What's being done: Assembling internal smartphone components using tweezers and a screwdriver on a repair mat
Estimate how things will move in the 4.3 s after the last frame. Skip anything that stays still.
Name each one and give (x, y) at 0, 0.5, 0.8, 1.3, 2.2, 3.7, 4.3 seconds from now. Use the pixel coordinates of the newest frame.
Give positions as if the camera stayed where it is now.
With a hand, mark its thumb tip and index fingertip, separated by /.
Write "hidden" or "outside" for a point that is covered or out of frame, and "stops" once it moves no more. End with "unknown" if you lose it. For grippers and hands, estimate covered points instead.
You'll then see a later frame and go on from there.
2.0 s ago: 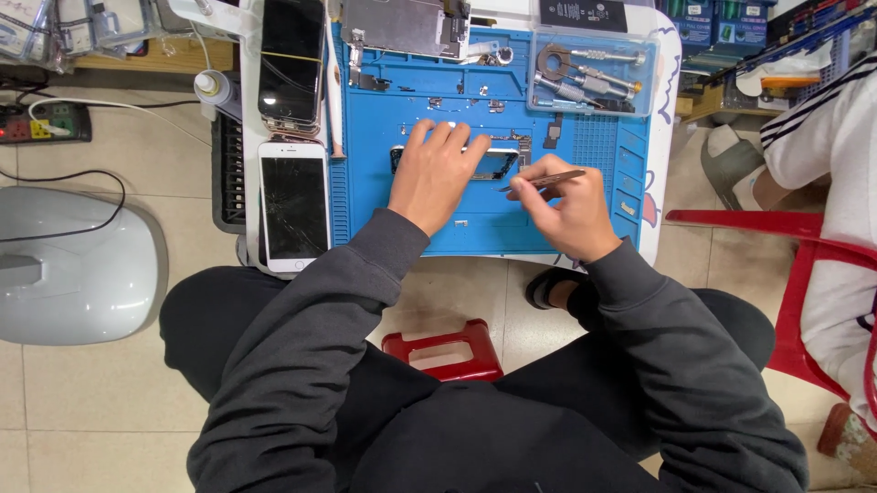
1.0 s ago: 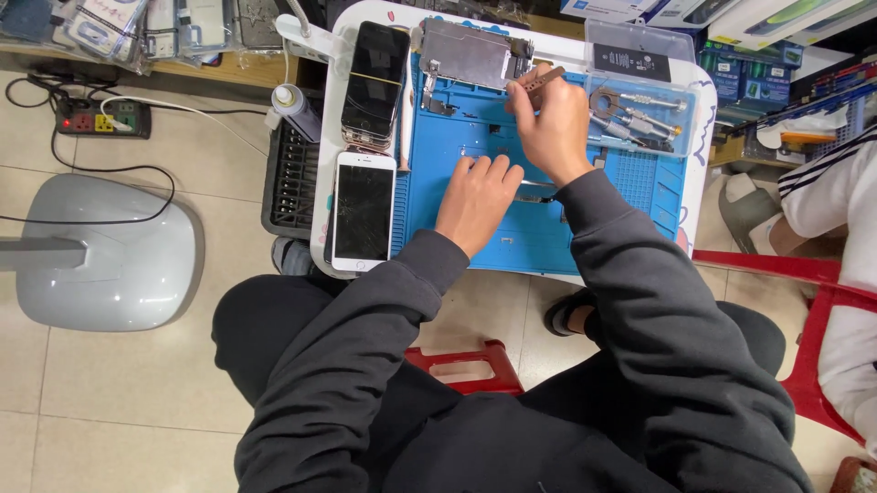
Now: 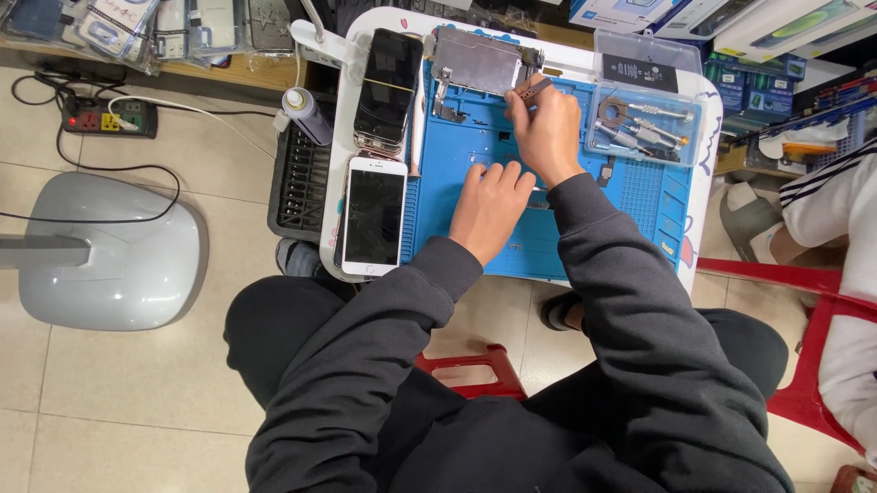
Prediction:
metal tweezers: (532, 92) (547, 88) (520, 104) (510, 110) (518, 110) (509, 116) (496, 126)
right hand: (510, 91)/(514, 104) (514, 89)/(515, 107) (498, 105)/(501, 119) (493, 107)/(495, 110) (502, 107)/(503, 118) (496, 105)/(500, 126) (482, 117)/(479, 113)

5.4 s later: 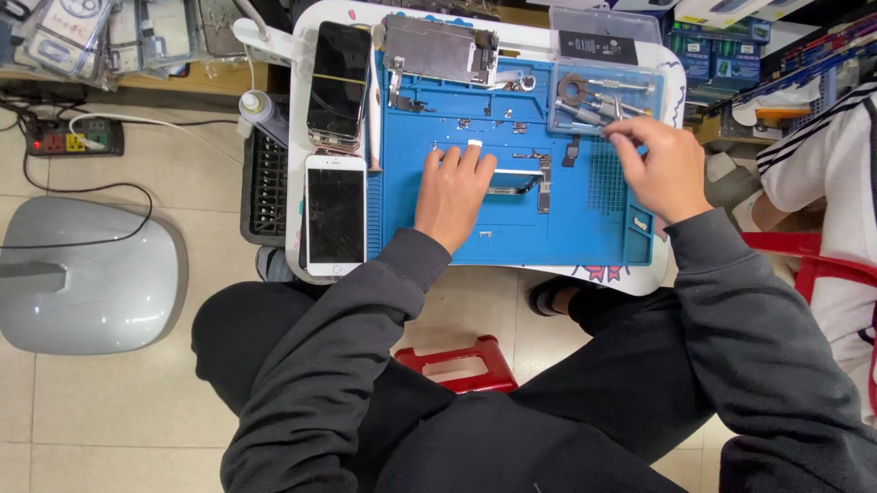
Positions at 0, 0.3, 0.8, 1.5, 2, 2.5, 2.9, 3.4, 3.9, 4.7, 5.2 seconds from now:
metal tweezers: (590, 157) (629, 169) (626, 162) stops
silver precision screwdriver: (603, 108) (603, 108) (603, 108) (621, 101) (590, 140) (530, 169) (528, 172) (514, 167) (505, 165) stops
right hand: (617, 133)/(609, 130) (609, 167)/(605, 166) (642, 111)/(635, 112) (640, 105)/(646, 99) (601, 119)/(601, 127) (521, 166)/(528, 168) (520, 168)/(526, 169) (515, 163)/(510, 154) stops

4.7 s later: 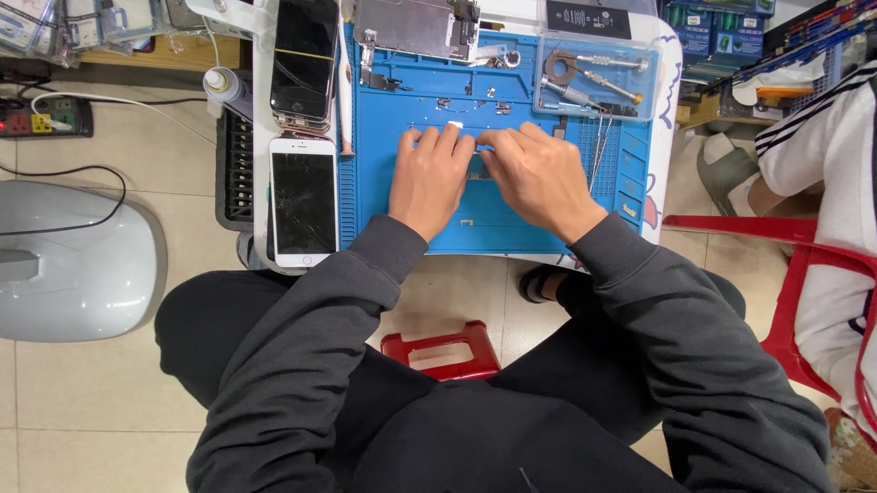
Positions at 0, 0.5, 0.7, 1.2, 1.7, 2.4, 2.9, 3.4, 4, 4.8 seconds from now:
right hand: (492, 149)/(483, 143) (496, 149)/(485, 139) (497, 149)/(488, 141) (492, 151)/(487, 144) (496, 150)/(483, 142) (498, 150)/(488, 145) (500, 150)/(488, 146) (501, 149)/(489, 145) (514, 146)/(496, 142) (495, 168)/(487, 167)

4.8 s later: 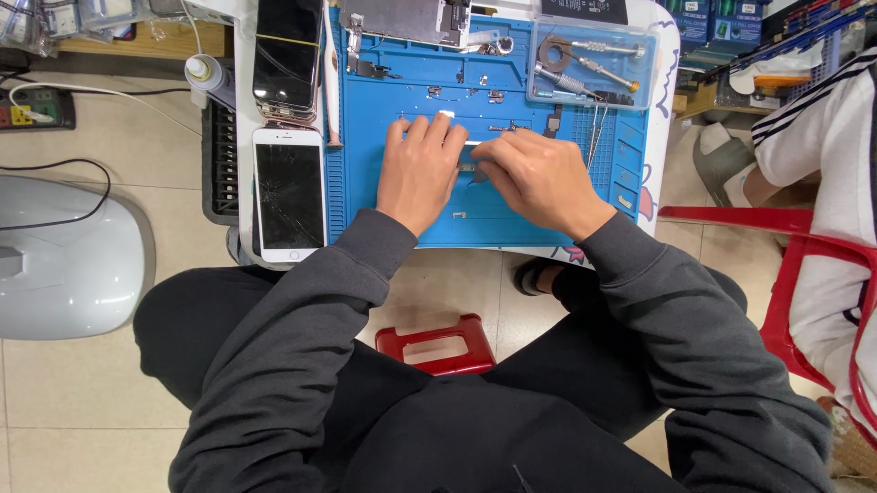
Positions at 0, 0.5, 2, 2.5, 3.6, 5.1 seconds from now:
metal tweezers: (596, 137) (596, 137) (596, 137) (597, 150) (588, 146) (510, 190)
left hand: (451, 164)/(458, 140) (467, 186)/(458, 138) (463, 190)/(457, 139) (465, 196)/(460, 138) (455, 170)/(460, 139) (450, 167)/(456, 140)
right hand: (487, 159)/(479, 157) (627, 55)/(612, 53) (611, 96)/(615, 89) (593, 137)/(593, 120) (542, 167)/(543, 157) (489, 197)/(480, 192)

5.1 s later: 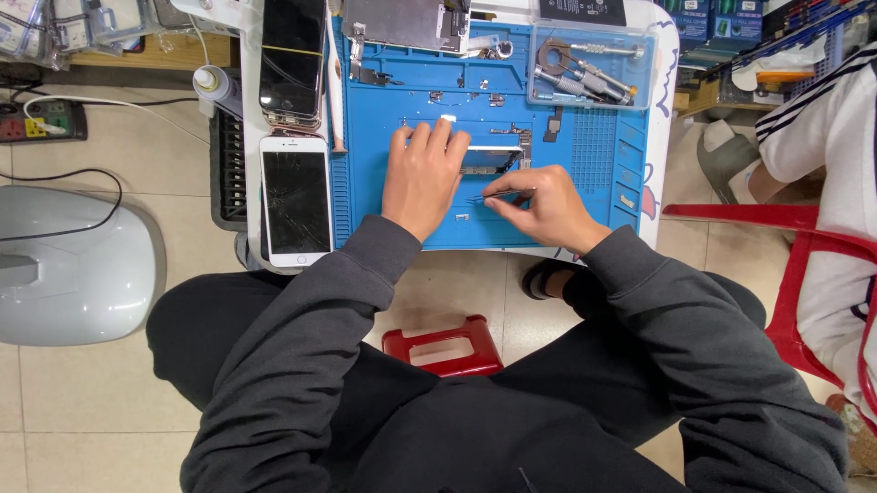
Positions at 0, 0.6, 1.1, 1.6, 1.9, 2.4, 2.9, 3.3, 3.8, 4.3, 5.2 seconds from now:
metal tweezers: (510, 193) (509, 193) (509, 194) (528, 179) (556, 101) (471, 49) (463, 59) (463, 55) (482, 55) (559, 169) (528, 198)
left hand: (452, 171)/(458, 145) (452, 172)/(458, 145) (452, 171)/(458, 146) (455, 171)/(459, 145) (454, 168)/(458, 150) (441, 155)/(448, 170) (438, 157)/(448, 171) (440, 157)/(449, 169) (439, 155)/(448, 168) (449, 158)/(453, 156) (448, 155)/(460, 144)
right hand: (490, 200)/(482, 195) (490, 200)/(481, 194) (490, 198)/(482, 194) (498, 190)/(491, 186) (512, 111)/(512, 103) (440, 55)/(441, 58) (438, 62)/(440, 70) (438, 61)/(440, 65) (452, 62)/(455, 60) (524, 177)/(519, 171) (538, 209)/(520, 200)

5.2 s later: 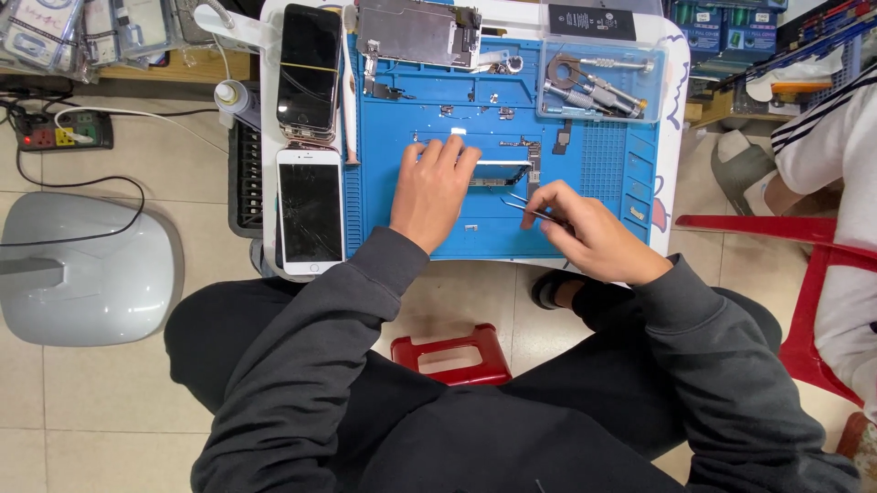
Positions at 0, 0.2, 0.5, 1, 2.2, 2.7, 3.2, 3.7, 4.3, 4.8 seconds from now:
metal tweezers: (537, 211) (547, 194) (541, 200) (524, 206) (514, 214) (514, 208) (523, 97) (488, 74) (483, 82) (478, 81)
right hand: (548, 222)/(530, 212) (549, 198)/(538, 191) (535, 201)/(530, 193) (520, 205)/(519, 200) (511, 213)/(516, 212) (515, 209)/(520, 211) (521, 96)/(518, 98) (495, 79)/(489, 72) (487, 80)/(482, 73) (485, 82)/(482, 78)

